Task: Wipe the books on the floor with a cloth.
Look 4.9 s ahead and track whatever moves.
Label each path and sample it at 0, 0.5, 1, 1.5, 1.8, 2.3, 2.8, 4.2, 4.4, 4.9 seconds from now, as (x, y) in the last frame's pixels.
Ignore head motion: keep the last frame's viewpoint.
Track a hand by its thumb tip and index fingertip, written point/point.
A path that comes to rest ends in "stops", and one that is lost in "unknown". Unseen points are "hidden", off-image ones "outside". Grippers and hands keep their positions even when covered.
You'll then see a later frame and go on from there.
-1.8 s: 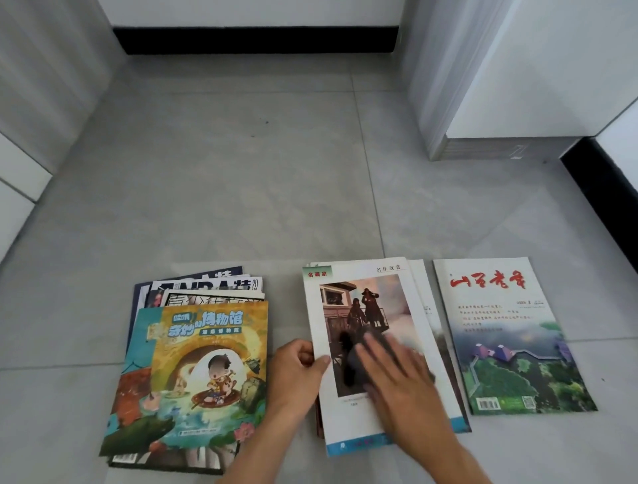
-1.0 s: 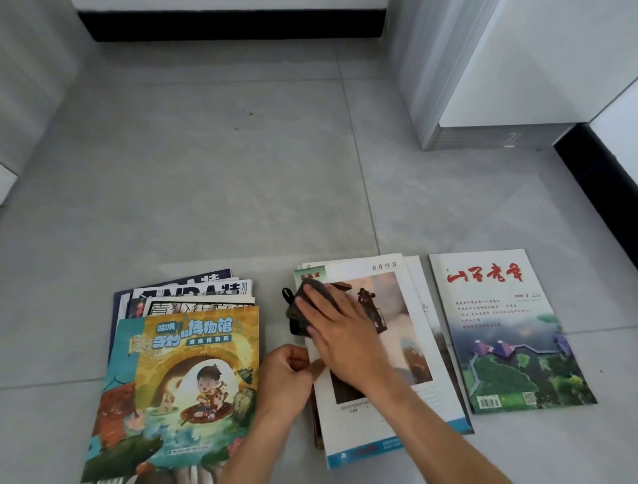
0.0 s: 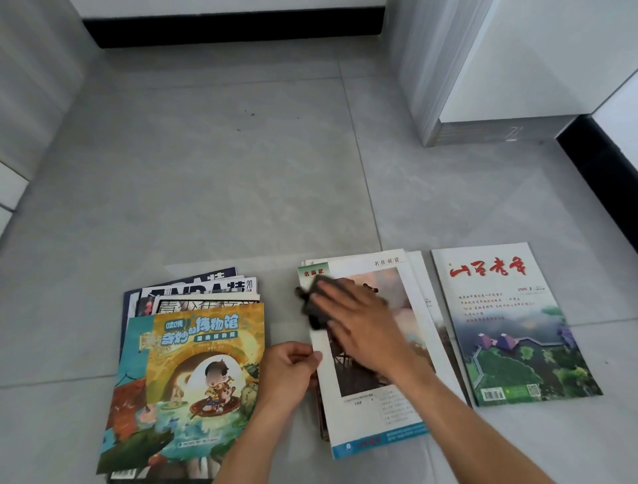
dark gray cloth: (319, 301) (357, 327) (394, 375) (327, 386) (363, 266) (395, 361) (426, 298) (352, 280) (435, 245) (445, 236)
magazine with green lotus pond cover: (375, 349) (374, 348) (371, 348) (377, 349) (374, 350) (375, 348) (397, 350) (362, 355) (357, 346) (344, 338)
left hand: (319, 355)/(317, 355) (318, 357)/(316, 356) (320, 356)/(316, 356) (318, 357)/(316, 355) (319, 357)/(316, 358) (335, 344)/(338, 330) (347, 330)/(356, 313) (326, 319)/(332, 326) (326, 321)/(324, 314) (300, 323)/(292, 310)
right hand: (334, 319)/(317, 291) (378, 346)/(366, 313) (402, 407)/(393, 368) (343, 408)/(326, 370) (365, 287)/(363, 258) (395, 381)/(385, 339) (385, 331)/(397, 294) (379, 297)/(348, 238) (452, 269)/(440, 208) (447, 257)/(437, 218)

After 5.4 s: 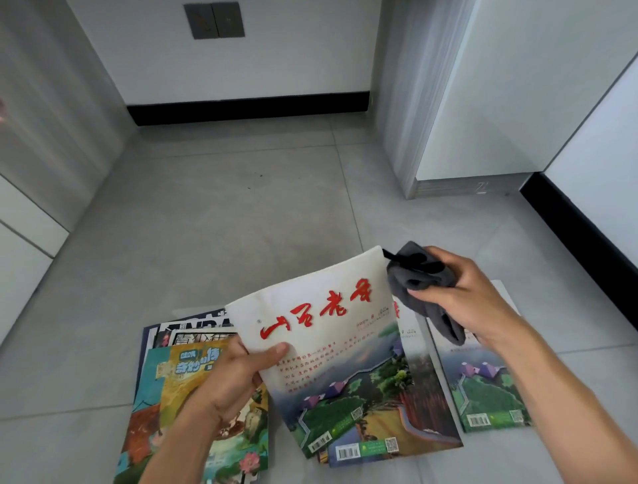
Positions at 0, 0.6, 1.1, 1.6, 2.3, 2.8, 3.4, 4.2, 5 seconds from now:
dark gray cloth: (421, 279) (419, 285) (403, 281) (381, 310) (333, 322) (335, 325) (437, 330) (393, 325) (425, 381)
magazine with green lotus pond cover: (324, 349) (333, 350) (336, 349) (401, 386) (367, 399) (361, 395) (337, 377) (334, 402) (322, 368)
left hand: (295, 346)/(290, 329) (293, 347)/(294, 328) (296, 351)/(293, 328) (361, 361)/(360, 355) (328, 343)/(323, 359) (327, 347)/(321, 357) (289, 352)/(282, 350) (324, 327)/(324, 332) (258, 325)/(255, 336)
right hand: (408, 289)/(399, 262) (406, 276)/(406, 263) (380, 293)/(381, 261) (377, 329)/(358, 302) (361, 346)/(345, 296) (351, 341)/(331, 300) (416, 337)/(424, 321) (394, 337)/(376, 298) (409, 368)/(411, 358)

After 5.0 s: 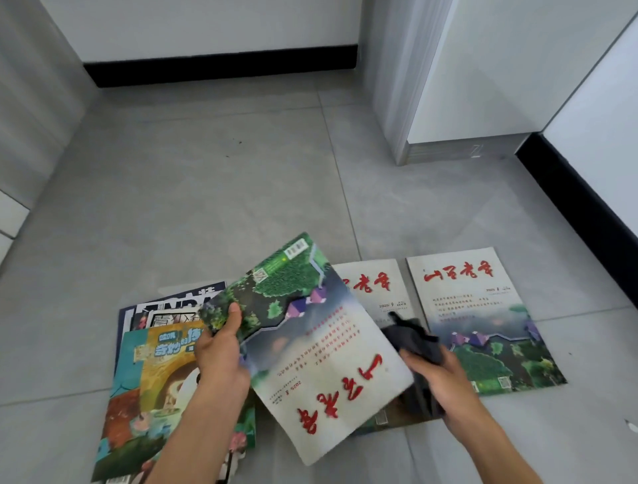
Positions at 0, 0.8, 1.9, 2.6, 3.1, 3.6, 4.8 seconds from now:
dark gray cloth: (415, 354) (494, 344) (372, 334) (326, 318) (319, 301) (298, 293) (313, 291)
magazine with green lotus pond cover: (309, 344) (417, 320) (477, 320) stops
left hand: (238, 304)/(235, 315) (355, 380)/(358, 391) (338, 383)/(325, 345) (338, 389)/(315, 337) (339, 385)/(303, 330) (339, 384)/(305, 330) (339, 387)/(308, 338)
right hand: (398, 343)/(401, 331) (471, 347)/(481, 330) (379, 350)/(381, 318) (321, 339)/(319, 310) (326, 319)/(316, 295) (301, 312)/(287, 291) (316, 315)/(303, 290)

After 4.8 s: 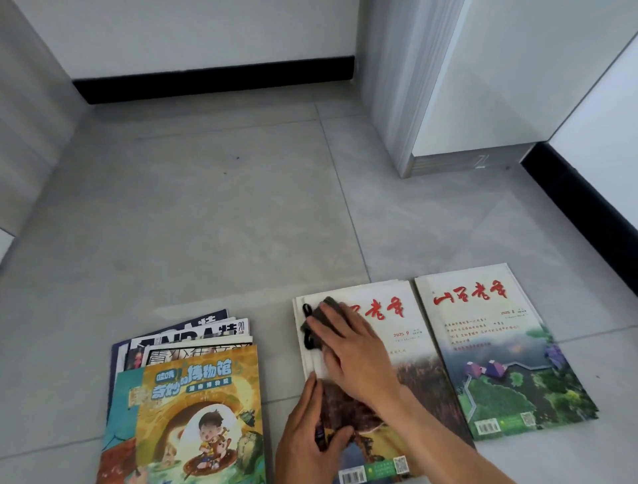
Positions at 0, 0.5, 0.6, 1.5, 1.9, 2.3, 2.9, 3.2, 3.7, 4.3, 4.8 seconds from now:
dark gray cloth: (323, 319) (332, 337) (342, 348) (329, 432) (319, 318) (338, 452) (405, 301) (420, 403) (345, 435) (367, 375) (409, 358)
magazine with autumn forest cover: (384, 379) (384, 379) (384, 379) (383, 384) (381, 384) (376, 377) (383, 366) (387, 369) (394, 375) (412, 378) (389, 403)
left hand: (357, 429)/(321, 374) (356, 431)/(322, 372) (355, 431)/(321, 372) (293, 394)/(305, 377) (286, 388)/(294, 376) (302, 390)/(308, 378) (331, 403)/(319, 374) (333, 400)/(320, 373) (333, 397)/(328, 373) (354, 398)/(361, 369) (333, 376)/(346, 368)
right hand: (327, 346)/(312, 319) (338, 368)/(324, 338) (350, 373)/(333, 345) (342, 451)/(324, 409) (326, 353)/(315, 322) (346, 477)/(325, 425) (406, 320)/(405, 291) (419, 423)/(422, 379) (356, 463)/(345, 410) (369, 385)/(367, 345) (377, 373)/(377, 335)

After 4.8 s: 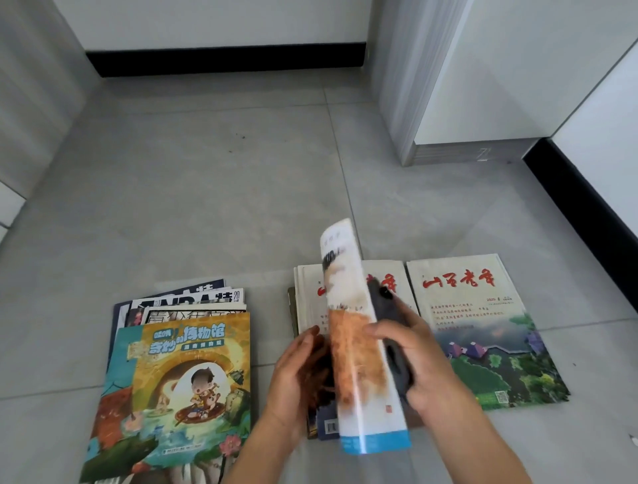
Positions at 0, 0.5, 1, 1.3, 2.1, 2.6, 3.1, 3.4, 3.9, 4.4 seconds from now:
dark gray cloth: (389, 324) (426, 307) (407, 316) (402, 328) (347, 293) (296, 307) (297, 318) (333, 301) (319, 381) (341, 399)
magazine with autumn forest cover: (357, 339) (366, 349) (364, 352) (356, 355) (361, 360) stops
left hand: (318, 339)/(332, 335) (321, 355)/(327, 351) (315, 363)/(316, 371) (301, 363)/(302, 361) (312, 366)/(306, 372) (302, 375)/(296, 380) (308, 369)/(299, 375) stops
right hand: (358, 336)/(362, 303) (403, 324)/(407, 298) (400, 326)/(407, 300) (395, 334)/(402, 304) (334, 316)/(340, 288) (306, 331)/(293, 302) (317, 331)/(303, 302) (336, 326)/(334, 294) (331, 427)/(321, 382) (343, 436)/(335, 389)

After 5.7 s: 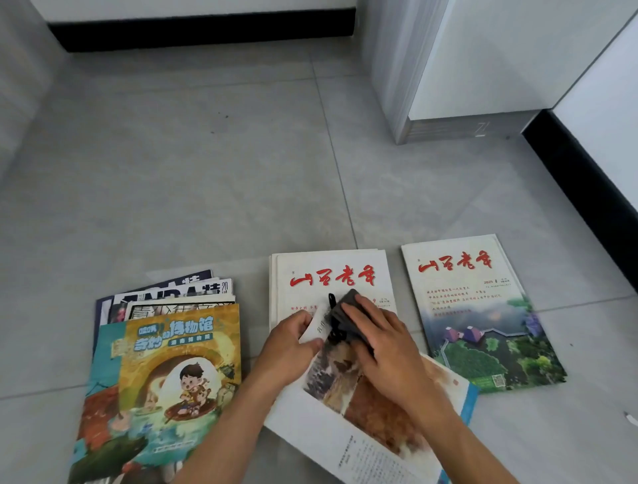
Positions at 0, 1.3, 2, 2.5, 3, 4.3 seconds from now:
dark gray cloth: (347, 317) (382, 346) (423, 316) (388, 317) (377, 325) (398, 337)
magazine with autumn forest cover: (364, 409) (340, 417) (330, 394) (318, 401) (315, 405) (285, 339)
left hand: (322, 341)/(320, 334) (323, 343)/(336, 325) (305, 343)/(301, 342) (306, 345)/(301, 347) (309, 353)/(305, 355) (237, 327)/(230, 321)
right hand: (360, 339)/(352, 304) (373, 340)/(364, 313) (414, 311)/(399, 282) (381, 316)/(361, 284) (363, 323)/(342, 293) (395, 325)/(392, 307)

